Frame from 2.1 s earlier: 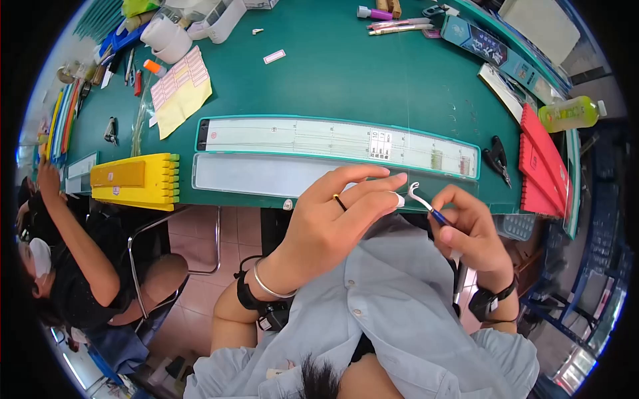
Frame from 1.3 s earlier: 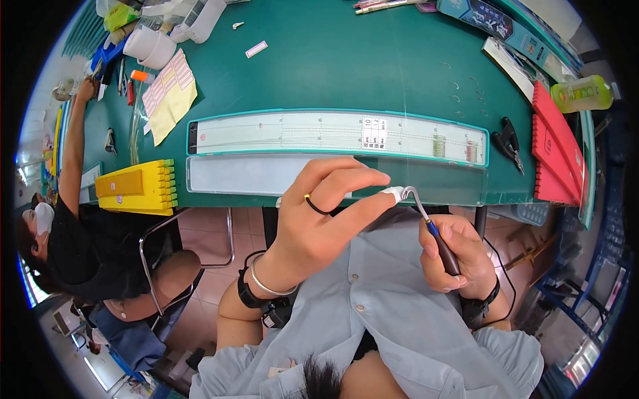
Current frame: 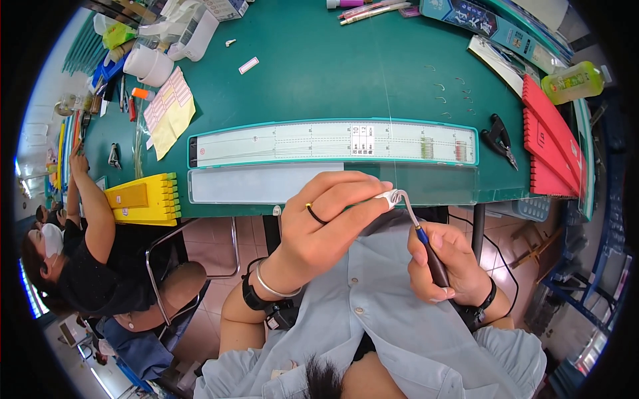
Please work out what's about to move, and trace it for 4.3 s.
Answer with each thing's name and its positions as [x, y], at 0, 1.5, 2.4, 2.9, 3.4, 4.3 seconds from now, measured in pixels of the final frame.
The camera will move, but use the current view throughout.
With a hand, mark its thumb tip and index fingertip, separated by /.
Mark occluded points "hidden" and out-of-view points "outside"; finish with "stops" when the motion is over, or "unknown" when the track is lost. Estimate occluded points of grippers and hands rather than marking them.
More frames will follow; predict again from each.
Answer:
hook tool with blue and dark handle: [421, 234] [392, 73] [498, 9] [426, 39] [594, 208] [561, 187]
thin clear fishing line: [392, 170] [372, 113] hidden hidden hidden [493, 197]
left hand: [375, 207]/[383, 200] [380, 209]/[381, 214] [248, 31]/[247, 34] [222, 78]/[216, 73] [218, 141]/[214, 138] [371, 223]/[376, 214]
right hand: [439, 227]/[419, 261] [383, 73]/[364, 34] [490, 18]/[497, 22] [430, 54]/[430, 41] [600, 206]/[594, 200] [563, 188]/[569, 187]

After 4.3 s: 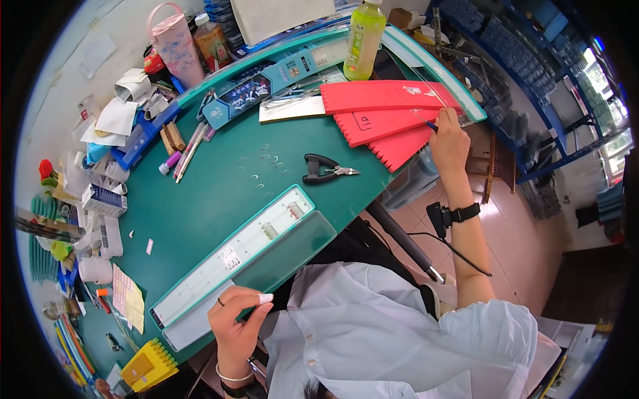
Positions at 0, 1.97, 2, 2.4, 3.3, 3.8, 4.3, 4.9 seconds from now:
hook tool with blue and dark handle: [433, 127] [178, 68] [175, 78] [186, 112] [187, 113] [171, 110] [185, 112] [183, 117]
thin clear fishing line: [354, 211] hidden hidden hidden [198, 234] [193, 240] [201, 237] [204, 233]
left hand: [269, 304]/[264, 298] [166, 312]/[160, 302] [169, 311]/[161, 302] [196, 291]/[178, 283] [205, 298]/[186, 289] [207, 299]/[189, 291] [211, 302]/[191, 292] [214, 305]/[193, 295]
right hand: [437, 125]/[440, 119] [160, 92]/[170, 94] [160, 104]/[170, 105] [178, 131]/[185, 127] [181, 131]/[186, 127] [165, 127]/[168, 124] [180, 130]/[183, 125] [179, 134]/[183, 130]

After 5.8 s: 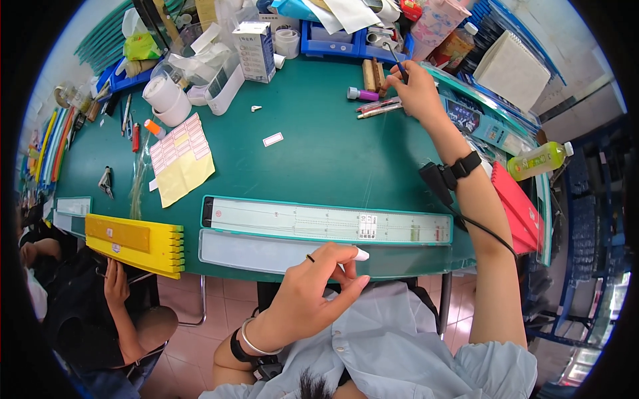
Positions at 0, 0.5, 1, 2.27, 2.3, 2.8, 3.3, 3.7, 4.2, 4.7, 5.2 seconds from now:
hook tool with blue and dark handle: [402, 71] [401, 74] [404, 75] [387, 57] [386, 57] [384, 59] [425, 136] [502, 269] [495, 259] [402, 250] [414, 264]
thin clear fishing line: [369, 185] [374, 186] [376, 186] [370, 190] [370, 190] [364, 186] [370, 193] [372, 203] [375, 214] [377, 225] [382, 230]
left hand: [362, 283]/[358, 255] [361, 289]/[358, 264] [365, 294]/[364, 272] [363, 302]/[365, 291] [363, 302]/[365, 290] [355, 298]/[354, 262] [342, 280]/[332, 240] [366, 283]/[365, 283] [361, 277]/[363, 267] [367, 293]/[364, 287] [362, 288]/[359, 284]
right hand: [392, 76]/[395, 74] [392, 79]/[395, 80] [395, 81]/[397, 82] [380, 65]/[386, 70] [380, 65]/[386, 70] [380, 67]/[386, 71] [412, 145]/[414, 130] [475, 264]/[474, 257] [483, 253]/[470, 251] [411, 260]/[422, 245] [429, 269]/[431, 262]

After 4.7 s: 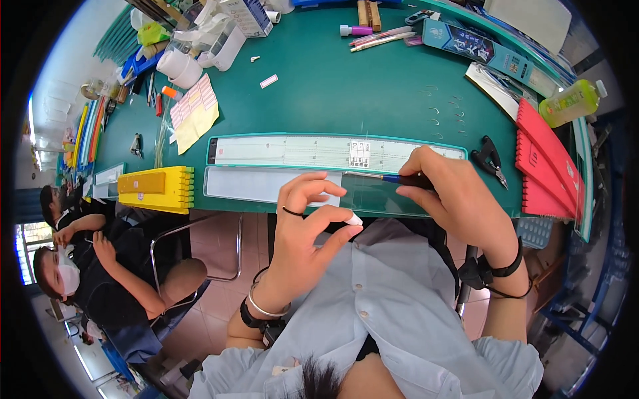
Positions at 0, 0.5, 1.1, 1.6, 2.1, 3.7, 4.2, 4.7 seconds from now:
hook tool with blue and dark handle: [392, 179] [408, 197] [401, 231] [400, 233] [402, 247] outside [463, 24] [433, 37]
thin clear fishing line: [363, 150] [368, 155] [378, 166] [378, 164] [385, 169] [330, 6] hidden hidden
left hand: [354, 229]/[347, 220] [348, 222]/[341, 215] [361, 213]/[358, 207] [356, 212]/[357, 206] [367, 214]/[378, 215] [262, 42]/[278, 53] [251, 53]/[254, 64] [243, 80]/[237, 85]
right hand: [406, 192]/[416, 174] [429, 206]/[427, 194] [411, 224]/[392, 244] [413, 222]/[397, 256] [408, 251]/[395, 266] outside [455, 38]/[457, 43] [418, 52]/[416, 45]

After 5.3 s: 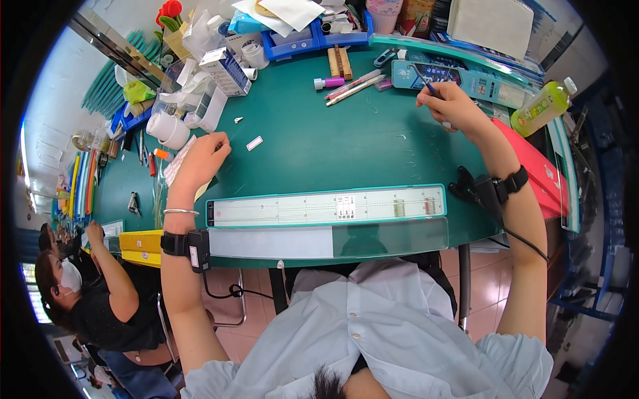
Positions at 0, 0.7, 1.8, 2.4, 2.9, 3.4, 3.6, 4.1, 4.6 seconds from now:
hook tool with blue and dark handle: [431, 89] [391, 102] [359, 87] [362, 81] [360, 83] [362, 71] [359, 70] [374, 97] [384, 104]
white pen: [354, 91] [354, 91] [345, 97] [349, 103] [352, 106] [355, 103] stops
pink pen: [352, 85] [352, 85] [342, 92] [346, 98] [347, 101] [349, 99] [350, 100] [353, 96] [353, 96]
left hand: [227, 146]/[222, 150] [220, 161]/[217, 161] [221, 164]/[217, 162] [218, 164]/[213, 163] [219, 165]/[214, 164] [223, 160]/[217, 158] [224, 158]/[219, 156] [219, 162]/[215, 158] [206, 168]/[205, 154]
right hand: [420, 96]/[420, 107] [396, 109]/[381, 103] [364, 94]/[368, 89] [357, 95]/[360, 89] [357, 97]/[361, 92] [368, 82]/[369, 77] [365, 80]/[369, 78] [370, 113]/[369, 102] [387, 114]/[391, 102]

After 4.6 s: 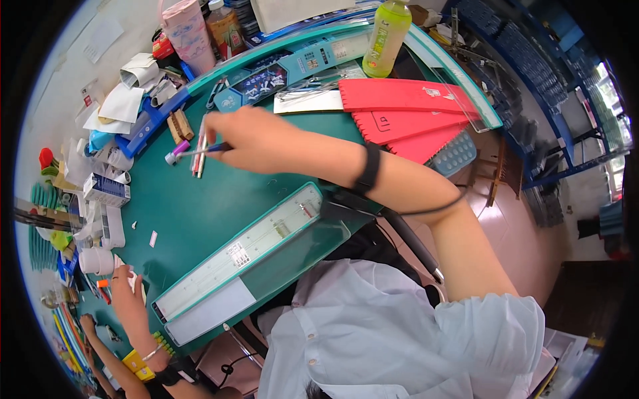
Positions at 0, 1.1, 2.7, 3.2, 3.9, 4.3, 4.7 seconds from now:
hook tool with blue and dark handle: [214, 148] [454, 116] [161, 61] [185, 105] [188, 104] [181, 100] [182, 89]
left hand: [135, 279]/[127, 269] [225, 321]/[210, 315] [242, 305]/[245, 285] [236, 302]/[221, 274] [235, 301]/[219, 271] [233, 303]/[215, 275] [211, 303]/[191, 276]
right hand: [219, 155]/[220, 141] [464, 120]/[464, 115] [145, 85]/[157, 92] [184, 118]/[192, 118] [186, 117]/[196, 116] [177, 115]/[184, 117] [176, 98]/[186, 92]

